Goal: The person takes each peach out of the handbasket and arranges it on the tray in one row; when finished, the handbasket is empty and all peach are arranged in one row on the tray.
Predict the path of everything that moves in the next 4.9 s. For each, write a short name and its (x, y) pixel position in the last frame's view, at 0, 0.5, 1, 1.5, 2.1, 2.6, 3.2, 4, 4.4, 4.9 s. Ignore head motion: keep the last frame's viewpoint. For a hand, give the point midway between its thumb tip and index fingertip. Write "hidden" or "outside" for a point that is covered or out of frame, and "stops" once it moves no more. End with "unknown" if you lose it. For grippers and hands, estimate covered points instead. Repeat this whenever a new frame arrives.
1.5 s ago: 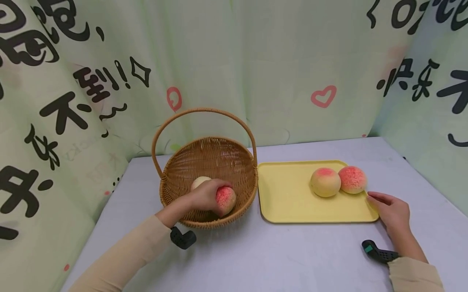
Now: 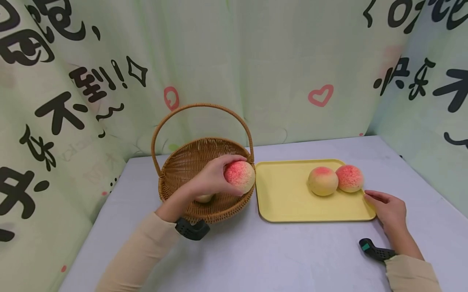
red speckled peach: (240, 177) (255, 172) (283, 174) (294, 180) (292, 185) (293, 183) (298, 181) stops
left hand: (251, 176) (265, 171) (293, 172) (303, 179) (303, 183) (305, 180) (308, 178) (308, 174) (309, 168) (294, 160)

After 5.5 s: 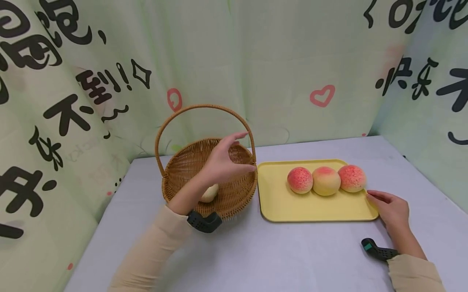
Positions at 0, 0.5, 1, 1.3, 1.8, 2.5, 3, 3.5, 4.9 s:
pale cream and pink peach: (208, 191) (208, 191) (208, 191) (208, 191) (206, 189) (205, 190) (206, 189) (216, 191) (236, 162)
left hand: (258, 149) (236, 143) (224, 163) (218, 176) (213, 184) (214, 188) (216, 187) (222, 184) (245, 161)

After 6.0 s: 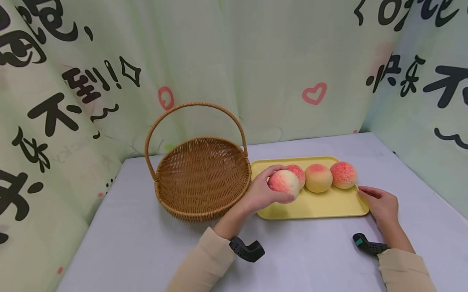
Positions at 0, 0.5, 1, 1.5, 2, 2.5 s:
pale cream and pink peach: (284, 186) (275, 194) (273, 195) (271, 186) (270, 181) (271, 178)
left hand: (295, 183) (287, 191) (283, 188) (280, 182) (280, 177) (280, 174)

